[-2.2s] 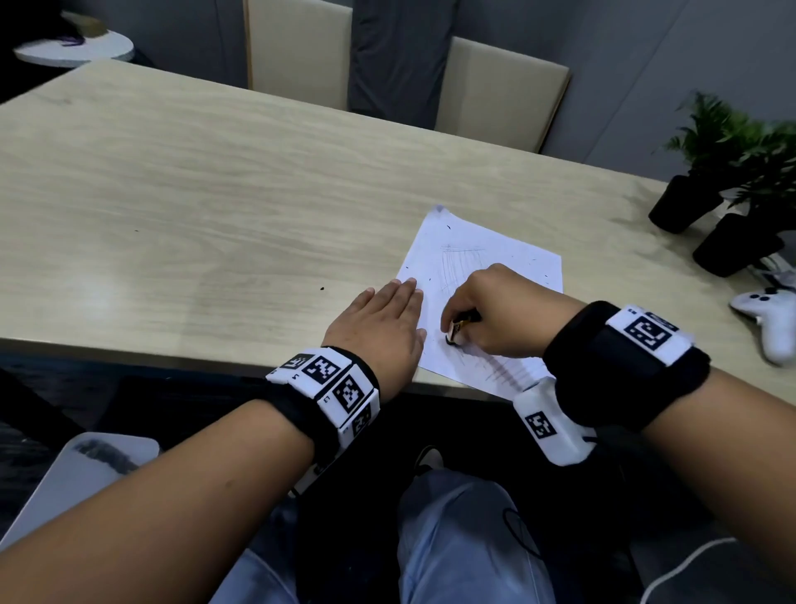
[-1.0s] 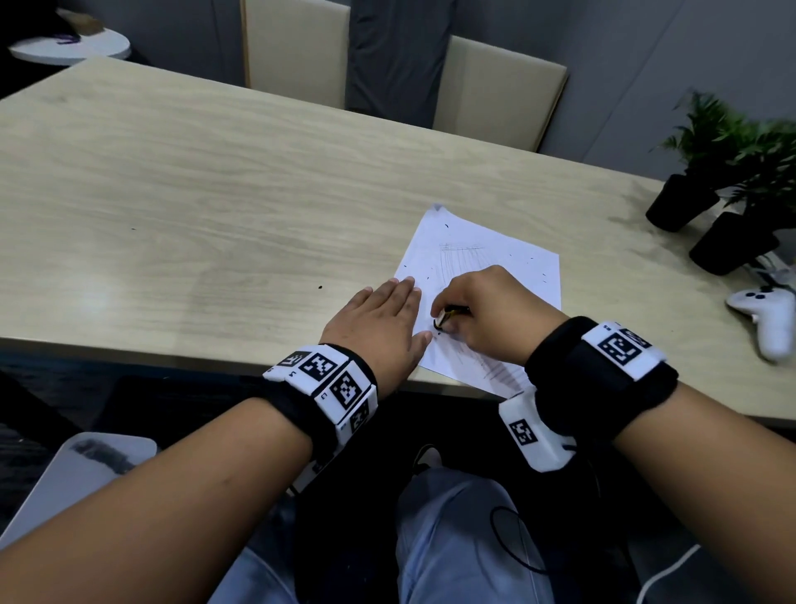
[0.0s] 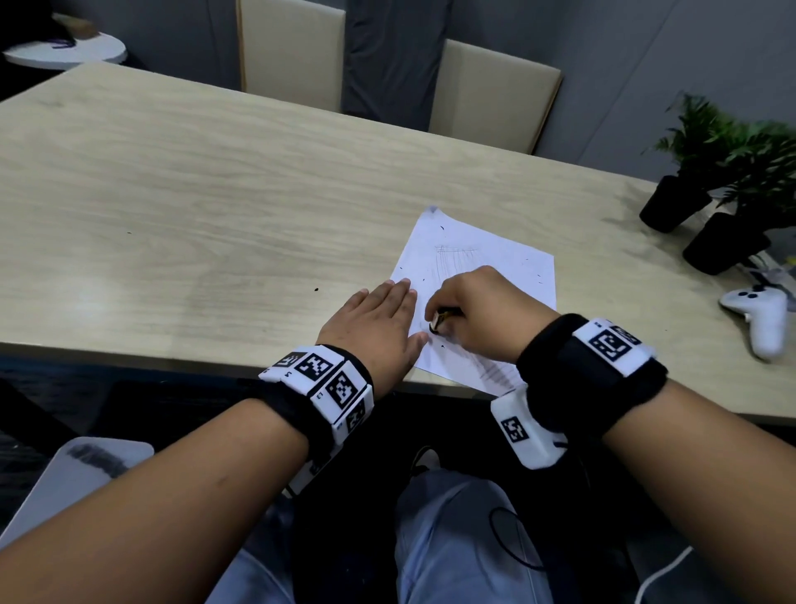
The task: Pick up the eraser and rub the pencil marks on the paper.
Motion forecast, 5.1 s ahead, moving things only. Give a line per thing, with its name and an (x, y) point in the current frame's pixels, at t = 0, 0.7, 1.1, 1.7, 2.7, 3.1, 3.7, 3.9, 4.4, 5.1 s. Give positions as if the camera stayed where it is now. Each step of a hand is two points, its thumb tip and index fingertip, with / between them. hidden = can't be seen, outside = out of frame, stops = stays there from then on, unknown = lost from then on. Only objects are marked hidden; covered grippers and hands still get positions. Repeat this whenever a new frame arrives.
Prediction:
eraser with yellow and black sleeve: (440, 320) (463, 335) (447, 315) (453, 323) (432, 307) (434, 330) (429, 328) (419, 326) (422, 317) (440, 339)
left hand: (423, 326)/(413, 282) (422, 325)/(413, 281) (423, 325)/(414, 281) (422, 326)/(413, 282) (405, 314)/(409, 275) (402, 307)/(405, 269) stops
right hand: (447, 321)/(426, 320) (472, 342)/(447, 341) (450, 317)/(433, 316) (456, 324)/(437, 322) (430, 310)/(418, 306) (434, 331)/(419, 332) (433, 335)/(414, 335) (422, 331)/(403, 332) (429, 323)/(411, 327) (448, 340)/(426, 343)

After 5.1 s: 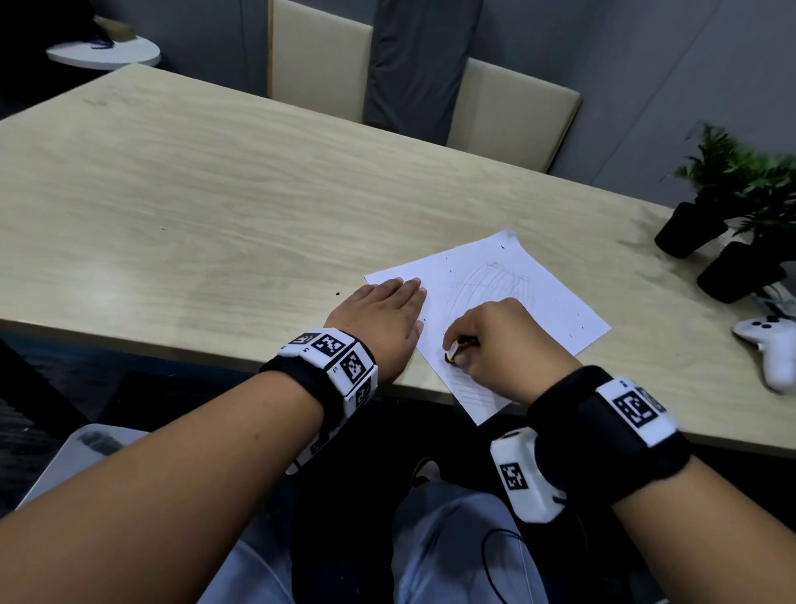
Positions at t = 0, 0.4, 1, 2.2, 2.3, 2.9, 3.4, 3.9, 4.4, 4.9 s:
eraser with yellow and black sleeve: (456, 349) (451, 328) (442, 318) (441, 318) (437, 329) (452, 334) (451, 327) (450, 337) (458, 329) (461, 344)
left hand: (419, 314)/(424, 279) (419, 314)/(425, 278) (420, 313)/(424, 273) (422, 315)/(425, 282) (423, 315)/(426, 283) (431, 321)/(425, 282) (432, 322)/(425, 282) (432, 321)/(426, 283) (429, 321)/(428, 280) (452, 352)/(443, 292)
right hand: (464, 350)/(442, 352) (458, 331)/(437, 329) (442, 318)/(432, 320) (450, 325)/(430, 328) (447, 331)/(428, 334) (461, 339)/(437, 340) (462, 327)/(438, 328) (459, 340)/(435, 340) (465, 338)/(444, 337) (469, 349)/(449, 352)

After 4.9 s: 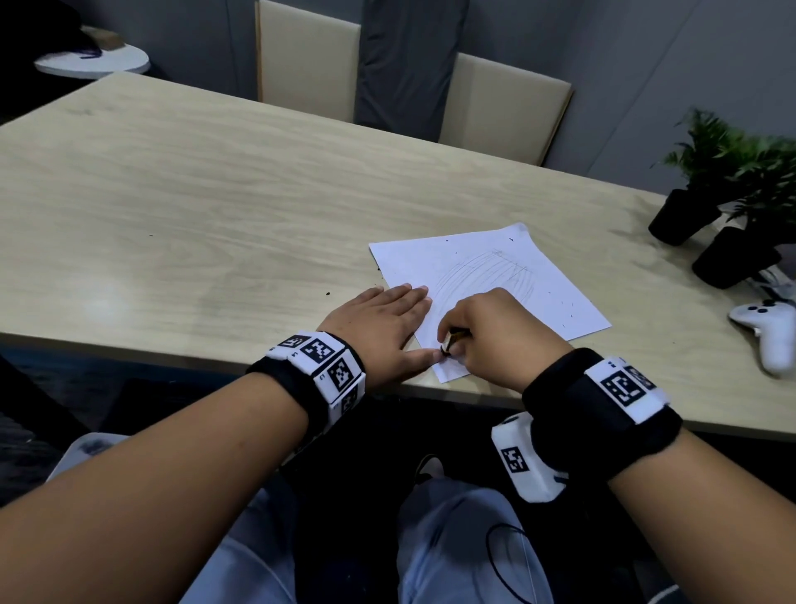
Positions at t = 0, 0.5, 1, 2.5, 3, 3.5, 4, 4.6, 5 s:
eraser with yellow and black sleeve: (453, 340) (458, 344) (459, 359) (461, 343) (470, 363) (443, 315) (441, 308) (436, 298) (448, 297)
right hand: (460, 344)/(440, 348) (466, 349)/(442, 348) (466, 365)/(444, 369) (468, 345)/(445, 346) (477, 369)/(455, 373) (457, 316)/(434, 319) (451, 311)/(431, 313) (438, 301)/(438, 306) (447, 304)/(444, 309)

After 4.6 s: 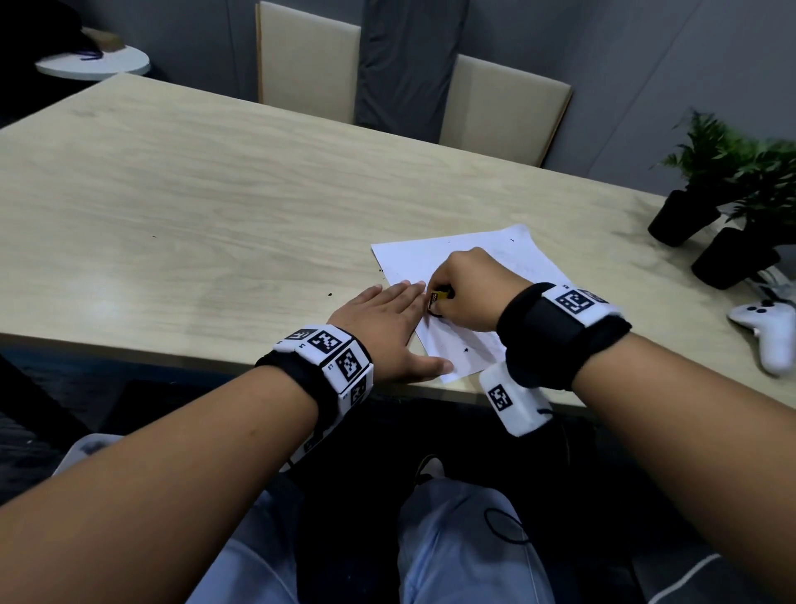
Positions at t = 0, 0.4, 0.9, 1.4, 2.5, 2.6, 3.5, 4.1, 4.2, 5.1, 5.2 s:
eraser with yellow and black sleeve: (438, 299) (449, 297) (458, 309) (470, 322) (455, 332) (439, 309) (479, 335) (486, 344) (480, 341) (468, 344) (478, 344)
left hand: (453, 359)/(432, 282) (450, 358)/(431, 282) (450, 360)/(431, 284) (450, 360)/(431, 283) (450, 362)/(431, 284) (451, 364)/(434, 285) (449, 361)/(431, 285) (448, 361)/(431, 285) (445, 348)/(437, 280) (446, 350)/(448, 295) (445, 352)/(449, 297)
right hand: (439, 301)/(440, 307) (448, 304)/(446, 310) (461, 318)/(460, 327) (471, 326)/(477, 330) (456, 340)/(454, 347) (442, 310)/(439, 318) (477, 340)/(469, 347) (482, 354)/(479, 360) (474, 348)/(470, 356) (461, 344)/(463, 351) (468, 346)/(470, 355)

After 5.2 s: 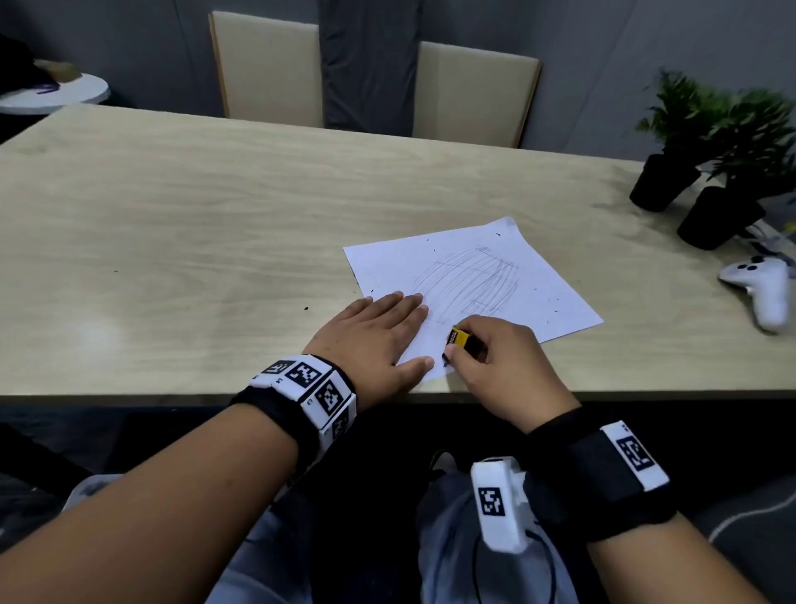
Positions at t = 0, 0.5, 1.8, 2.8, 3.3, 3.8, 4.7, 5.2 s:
eraser with yellow and black sleeve: (463, 341) (472, 339) (475, 327) (467, 321) (462, 332) (467, 347) (477, 335) (485, 320)
white paper with pencil sketch: (470, 288) (470, 288) (470, 288) (470, 288) (470, 288) (470, 288) (458, 285) (451, 284)
right hand: (453, 344)/(457, 353) (460, 342)/(466, 352) (462, 328)/(469, 344) (455, 321)/(459, 326) (454, 335)/(456, 338) (457, 353)/(457, 351) (466, 338)/(467, 341) (474, 320)/(476, 325)

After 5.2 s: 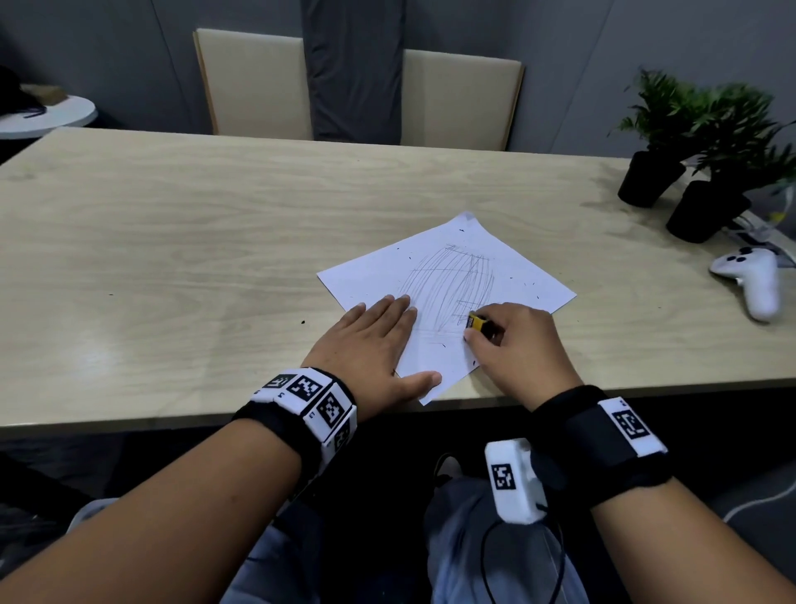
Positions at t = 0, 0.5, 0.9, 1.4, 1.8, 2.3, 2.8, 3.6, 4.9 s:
eraser with yellow and black sleeve: (481, 325) (458, 324) (434, 331) (458, 311) (448, 310) (426, 321) (445, 319) (466, 322) (475, 322)
white paper with pencil sketch: (446, 290) (445, 291) (445, 291) (445, 291) (445, 291) (445, 291) (445, 291) (445, 291) (420, 296)
right hand: (471, 326)/(473, 330) (449, 325)/(454, 335) (431, 334)/(443, 346) (453, 314)/(474, 328) (445, 314)/(459, 331) (426, 324)/(438, 340) (440, 324)/(456, 341) (459, 330)/(479, 344) (467, 327)/(481, 340)

